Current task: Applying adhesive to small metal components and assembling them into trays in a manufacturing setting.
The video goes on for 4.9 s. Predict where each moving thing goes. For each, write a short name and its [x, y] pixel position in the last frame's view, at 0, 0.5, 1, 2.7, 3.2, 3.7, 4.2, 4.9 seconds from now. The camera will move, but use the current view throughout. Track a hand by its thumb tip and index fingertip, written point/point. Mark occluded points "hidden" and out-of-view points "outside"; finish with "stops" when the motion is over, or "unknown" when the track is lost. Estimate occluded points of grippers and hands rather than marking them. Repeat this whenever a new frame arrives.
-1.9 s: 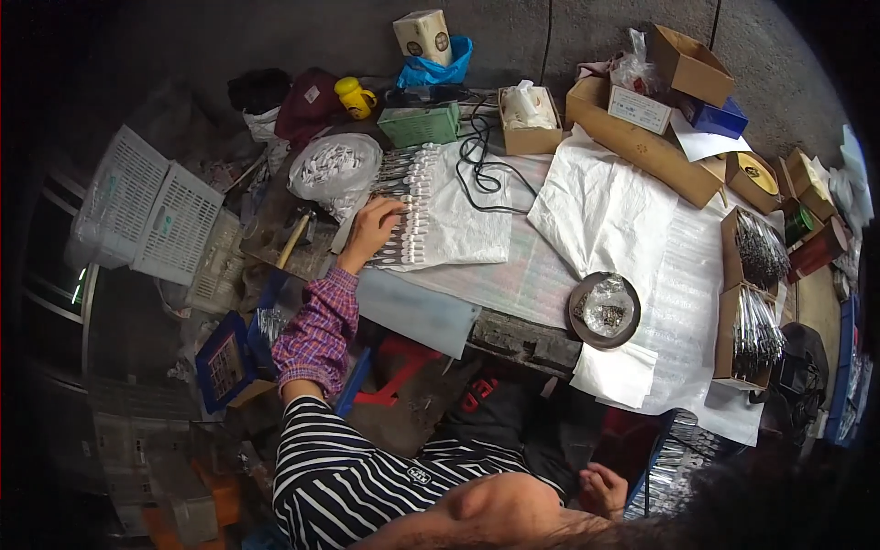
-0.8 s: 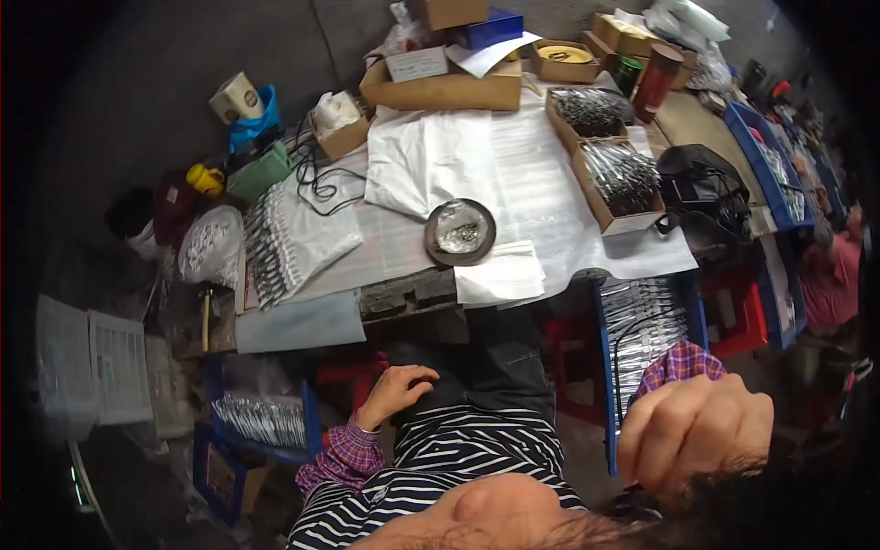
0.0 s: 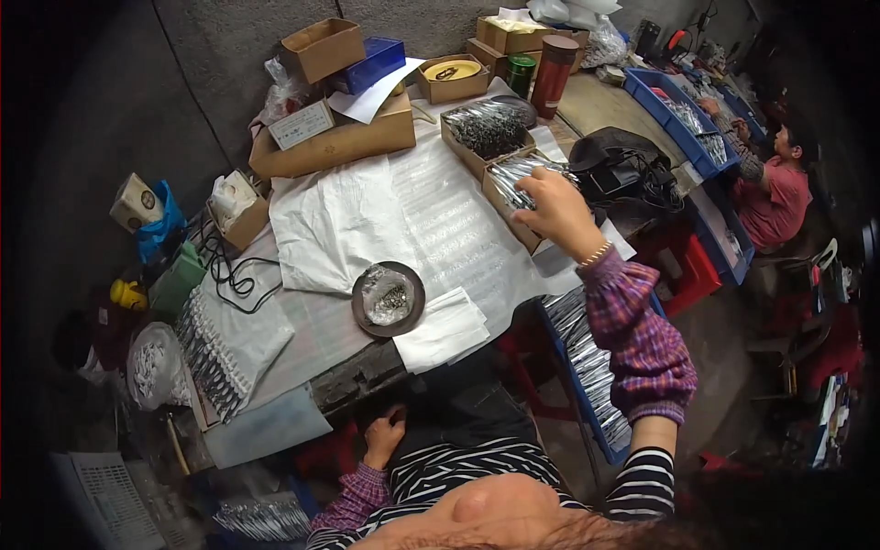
short shiny metal clip piece: hidden hidden hidden [471, 415] [445, 412] stops
left hand: [403, 417]/[401, 406] [393, 417]/[389, 408] [391, 419]/[388, 409] [451, 428]/[469, 414] [436, 418]/[441, 406] [445, 418]/[445, 414] [448, 421]/[447, 416] [444, 417]/[446, 400]
right hand: [515, 215]/[522, 195] [511, 187]/[517, 179] [504, 179]/[506, 177] [482, 424]/[472, 423] [458, 406]/[448, 411] [456, 403]/[454, 405] stops

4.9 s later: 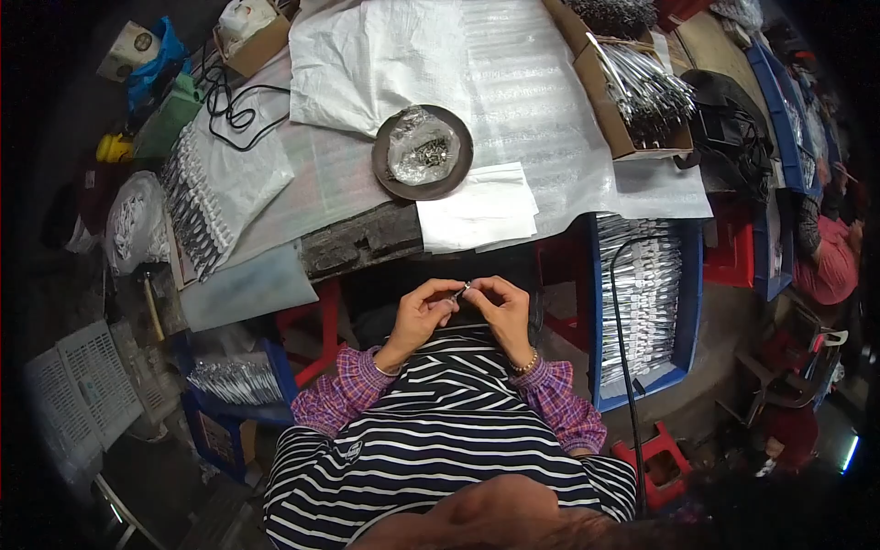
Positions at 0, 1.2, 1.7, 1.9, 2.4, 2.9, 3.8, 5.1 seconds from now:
short shiny metal clip piece: [459, 293] [467, 291] [450, 275] [455, 271] [450, 276] [448, 278] [447, 310] [440, 305]
long shiny metal clip piece: hidden hidden hidden hidden hidden [235, 373] [449, 290] [449, 310]
left hand: [452, 304]/[461, 286] [429, 306]/[428, 296] [260, 371]/[247, 365] [266, 379]/[248, 373] [262, 376]/[256, 374] [241, 371]/[236, 371] [428, 296]/[435, 288] [432, 300]/[435, 291]
right hand: [471, 290]/[470, 287] [468, 285]/[459, 294] [451, 275]/[442, 278] [456, 272]/[448, 274] [452, 279]/[442, 279] [451, 282]/[440, 283] [454, 302]/[442, 289] [445, 311]/[434, 302]

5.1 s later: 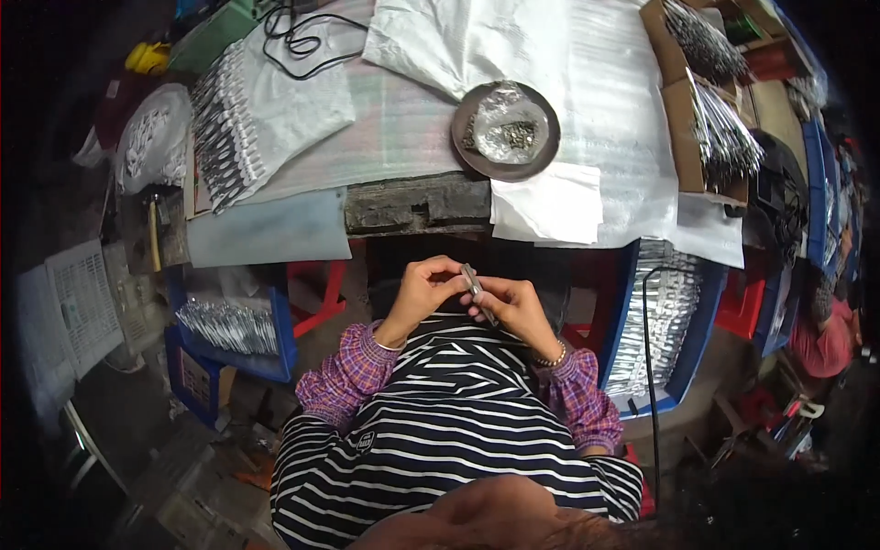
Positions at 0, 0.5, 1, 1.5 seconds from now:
right hand: [477, 295]/[465, 284] [473, 293]/[458, 283] [476, 300]/[463, 288] [481, 292]/[481, 274]

